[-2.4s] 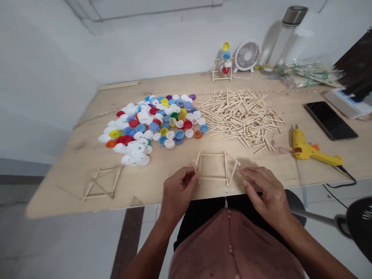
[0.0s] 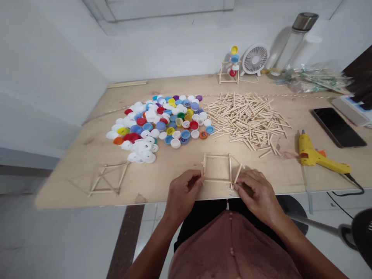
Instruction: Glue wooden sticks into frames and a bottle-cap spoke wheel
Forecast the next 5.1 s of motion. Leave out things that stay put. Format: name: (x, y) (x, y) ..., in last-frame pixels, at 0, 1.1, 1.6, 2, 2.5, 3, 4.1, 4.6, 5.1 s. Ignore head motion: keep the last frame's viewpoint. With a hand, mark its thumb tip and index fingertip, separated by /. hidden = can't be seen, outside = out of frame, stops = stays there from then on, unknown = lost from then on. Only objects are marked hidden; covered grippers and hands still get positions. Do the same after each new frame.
wooden stick frame: (219, 169) (218, 169) (219, 169) (219, 169) (218, 169) (218, 169) (148, 183) (135, 178) (135, 177)
left hand: (201, 178)/(203, 178) (202, 179)/(204, 179) (202, 179)/(203, 179) (202, 180)/(204, 177) (202, 179)/(204, 178) (202, 178)/(204, 177) (130, 193)/(133, 190) (119, 189)/(123, 187) (118, 186)/(118, 184)
right hand: (237, 185)/(235, 186) (237, 185)/(235, 186) (238, 186)/(235, 185) (239, 186)/(236, 184) (242, 186)/(237, 184) (239, 182)/(237, 184) (168, 188)/(171, 193) (155, 185)/(159, 188) (161, 185)/(162, 186)

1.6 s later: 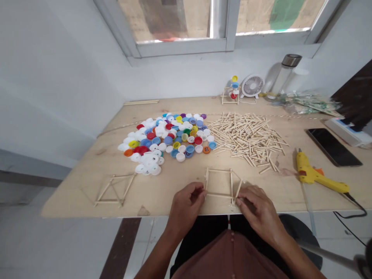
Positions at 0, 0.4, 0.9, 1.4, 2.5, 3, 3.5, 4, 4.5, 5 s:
wooden stick frame: (220, 183) (220, 183) (220, 182) (220, 183) (157, 194) (146, 189) (145, 189) stops
left hand: (204, 193)/(205, 192) (205, 193)/(206, 191) (204, 192)/(206, 192) (204, 191)/(206, 191) (136, 204)/(139, 202) (126, 200)/(129, 199) (125, 197)/(125, 195) unknown
right hand: (239, 201)/(236, 200) (240, 200)/(237, 199) (243, 201)/(238, 198) (239, 197)/(238, 198) (172, 200)/(174, 206) (159, 197)/(162, 201) (165, 197)/(166, 198) (227, 186)/(223, 186) (242, 184)/(242, 192) (241, 185)/(240, 193)

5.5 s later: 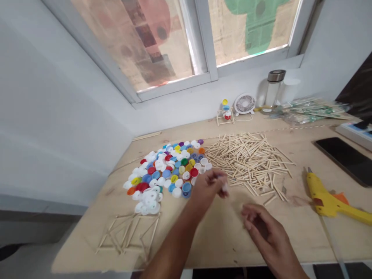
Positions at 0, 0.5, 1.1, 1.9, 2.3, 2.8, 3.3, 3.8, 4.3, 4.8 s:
white printed bottle cap: (224, 185) (233, 215) (234, 227) (203, 228) (190, 217) (205, 218) (210, 217) (215, 215) stops
blue bottle cap: (221, 183) (224, 213) (210, 207) (208, 207) (208, 207) (209, 198) (166, 201) (164, 206) stops
short wooden stick: hidden hidden hidden hidden hidden hidden hidden hidden (212, 198) (217, 211)
left hand: (224, 174)/(225, 175) (224, 202)/(228, 203) (208, 214)/(211, 199) (206, 233)/(205, 226) (191, 222)/(192, 213) (205, 222)/(205, 213) (212, 225)/(216, 213) (213, 221)/(218, 217) (213, 223)/(217, 213) (212, 224)/(217, 216)
right hand: (246, 223)/(243, 215) (234, 222)/(232, 209) (237, 233)/(233, 221) (224, 243)/(218, 225) (219, 219)/(215, 212) (207, 203)/(204, 196) (167, 208)/(164, 203) (202, 186)/(198, 185) (215, 195)/(212, 196) (222, 222)/(214, 216)

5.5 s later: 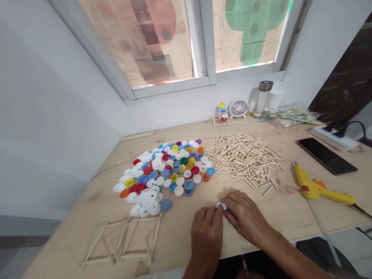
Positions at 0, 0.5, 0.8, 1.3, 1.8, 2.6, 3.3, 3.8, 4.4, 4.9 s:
short wooden stick: (221, 203) (218, 185) (226, 155) hidden hidden hidden hidden hidden hidden hidden
right hand: (226, 209)/(220, 209) (227, 191)/(220, 190) (232, 159)/(229, 158) (228, 165)/(227, 163) (229, 163)/(226, 162) (245, 181)/(242, 177) (231, 193)/(228, 188) (244, 174)/(243, 175) (258, 189)/(250, 184) (241, 183)/(242, 185)

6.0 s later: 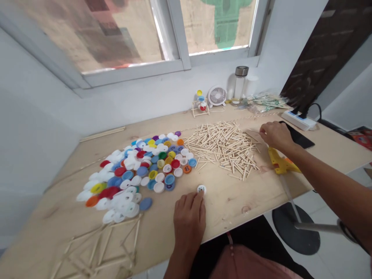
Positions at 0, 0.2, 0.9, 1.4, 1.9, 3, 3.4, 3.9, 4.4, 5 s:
short wooden stick: hidden hidden hidden hidden hidden hidden hidden (220, 154) (222, 146) (244, 126)
right hand: (261, 132)/(261, 135) (256, 132)/(257, 133) (247, 157)/(246, 159) (236, 174)/(230, 169) (242, 177)/(235, 174) (222, 157)/(222, 150) unknown

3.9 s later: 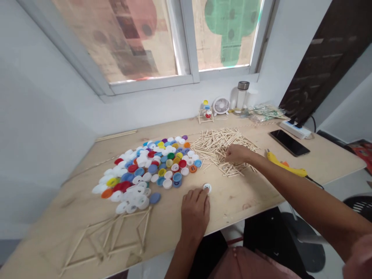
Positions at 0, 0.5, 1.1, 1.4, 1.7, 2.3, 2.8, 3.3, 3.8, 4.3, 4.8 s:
short wooden stick: (223, 157) (224, 149) (245, 132) (242, 133) hidden hidden hidden hidden hidden hidden hidden
short wooden stick: hidden hidden hidden hidden hidden hidden (239, 160) (224, 188) (217, 188) (217, 189) (217, 192)
short wooden stick: hidden hidden hidden hidden hidden hidden (239, 166) (224, 193) (218, 195) stops
right hand: (225, 162)/(226, 158) (230, 152)/(231, 155) (247, 136)/(248, 134) (244, 138)/(244, 135) (241, 135)/(241, 132) (238, 160)/(239, 164) (243, 162)/(242, 164) (228, 189)/(228, 193) (220, 188)/(219, 191) (221, 189)/(219, 192) (221, 192)/(220, 195)

